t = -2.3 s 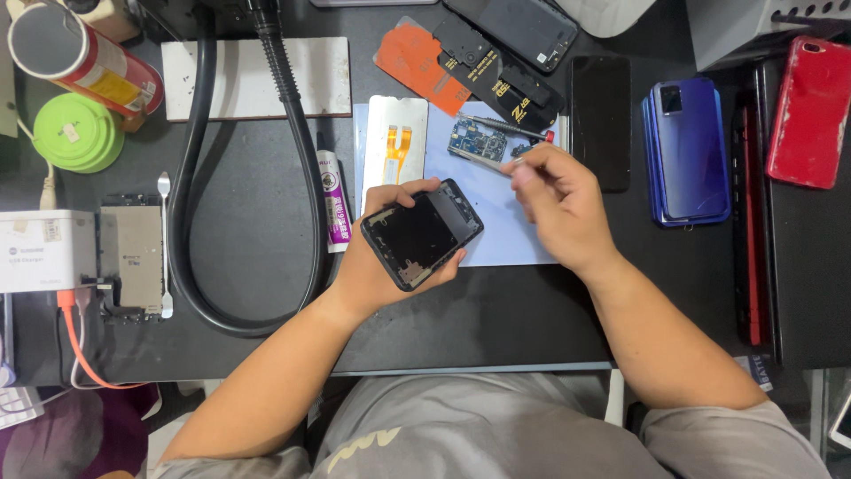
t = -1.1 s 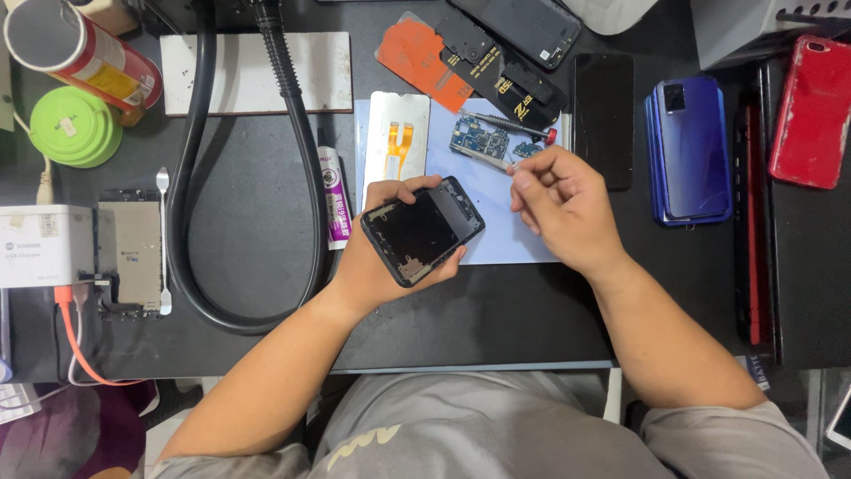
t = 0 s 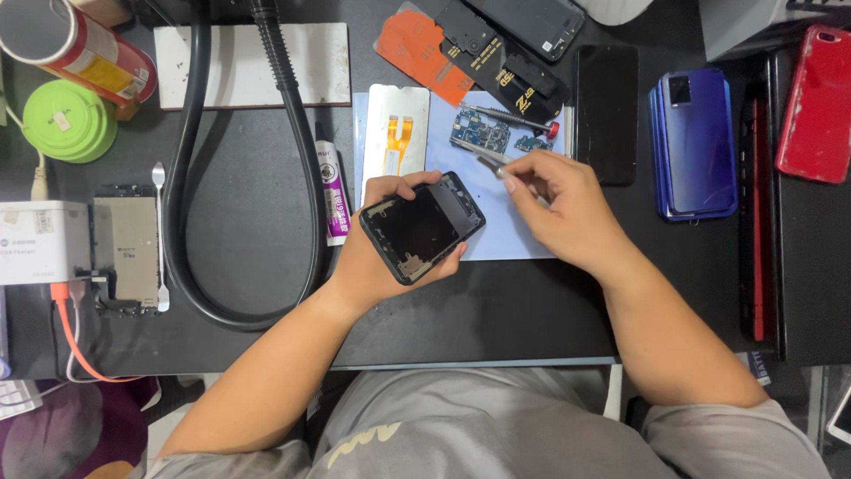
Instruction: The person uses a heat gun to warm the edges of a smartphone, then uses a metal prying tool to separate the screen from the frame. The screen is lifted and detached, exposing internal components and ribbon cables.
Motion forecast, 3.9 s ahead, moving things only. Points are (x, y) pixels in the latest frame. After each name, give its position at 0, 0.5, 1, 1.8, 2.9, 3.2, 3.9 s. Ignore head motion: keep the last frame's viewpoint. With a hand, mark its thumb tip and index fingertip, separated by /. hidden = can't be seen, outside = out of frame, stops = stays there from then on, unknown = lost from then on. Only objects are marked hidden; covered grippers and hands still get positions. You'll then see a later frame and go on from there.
metal prying blade tool: (512, 178) (494, 195) (477, 192) (473, 192) (470, 189) (468, 187) (495, 190)
right hand: (507, 189)/(503, 178) (492, 204)/(489, 188) (487, 212)/(481, 197) (479, 208)/(481, 203) (477, 205)/(482, 203) (474, 204)/(475, 197) (486, 197)/(487, 177)

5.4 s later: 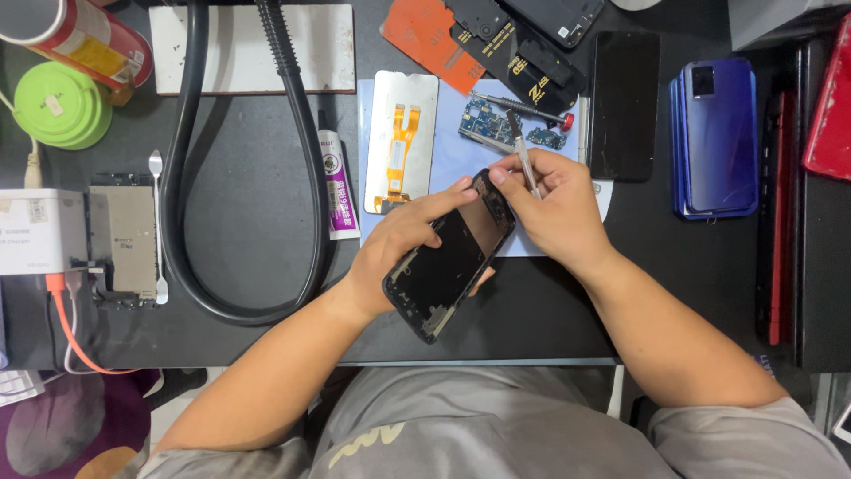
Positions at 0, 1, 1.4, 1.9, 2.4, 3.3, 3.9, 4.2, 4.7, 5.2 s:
black smartphone frame: (449, 254) (437, 245) (431, 239) (428, 238) (423, 237) (454, 257) (417, 222) (409, 220) (431, 222) (432, 223)
metal prying blade tool: (524, 157) (516, 163) (523, 154) (525, 156) (564, 151) (536, 164) (549, 163) (557, 144) (502, 180) (484, 170)
left hand: (480, 276)/(433, 239) (481, 275)/(424, 222) (477, 268)/(415, 212) (475, 263)/(421, 206) (469, 266)/(414, 202) (478, 278)/(435, 252) (461, 256)/(401, 193) (454, 254)/(392, 189) (473, 254)/(418, 196) (475, 250)/(418, 198)
right hand: (495, 178)/(491, 170) (495, 176)/(506, 176) (498, 170)/(501, 181) (500, 170)/(499, 181) (533, 160)/(536, 175) (502, 175)/(510, 192) (516, 173)/(509, 173) (554, 155)/(536, 145) (499, 187)/(493, 170) (493, 188)/(489, 172)

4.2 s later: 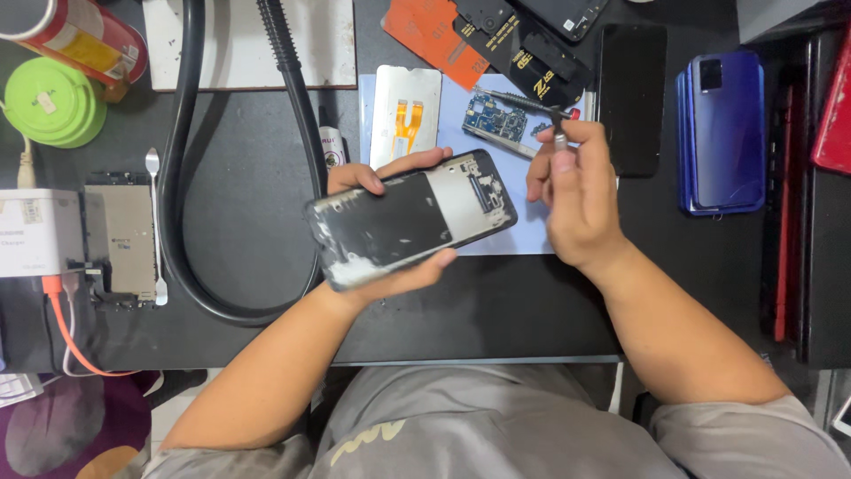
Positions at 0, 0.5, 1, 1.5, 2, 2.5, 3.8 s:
black smartphone frame: (411, 220) (432, 221) (434, 222) (431, 222) (428, 219) (446, 247) (442, 244)
metal prying blade tool: (560, 142) (504, 178) (486, 169) (485, 167) (482, 169) (514, 165) (516, 160)
left hand: (455, 254)/(393, 188) (475, 254)/(419, 195) (477, 249)/(419, 197) (477, 249)/(417, 196) (476, 244)/(416, 195) (484, 278)/(427, 225) (482, 281)/(427, 218)
right hand: (557, 154)/(538, 144) (500, 186)/(494, 169) (495, 187)/(490, 170) (494, 187)/(487, 169) (490, 180)/(487, 164) (497, 176)/(501, 170) (499, 170)/(502, 182)

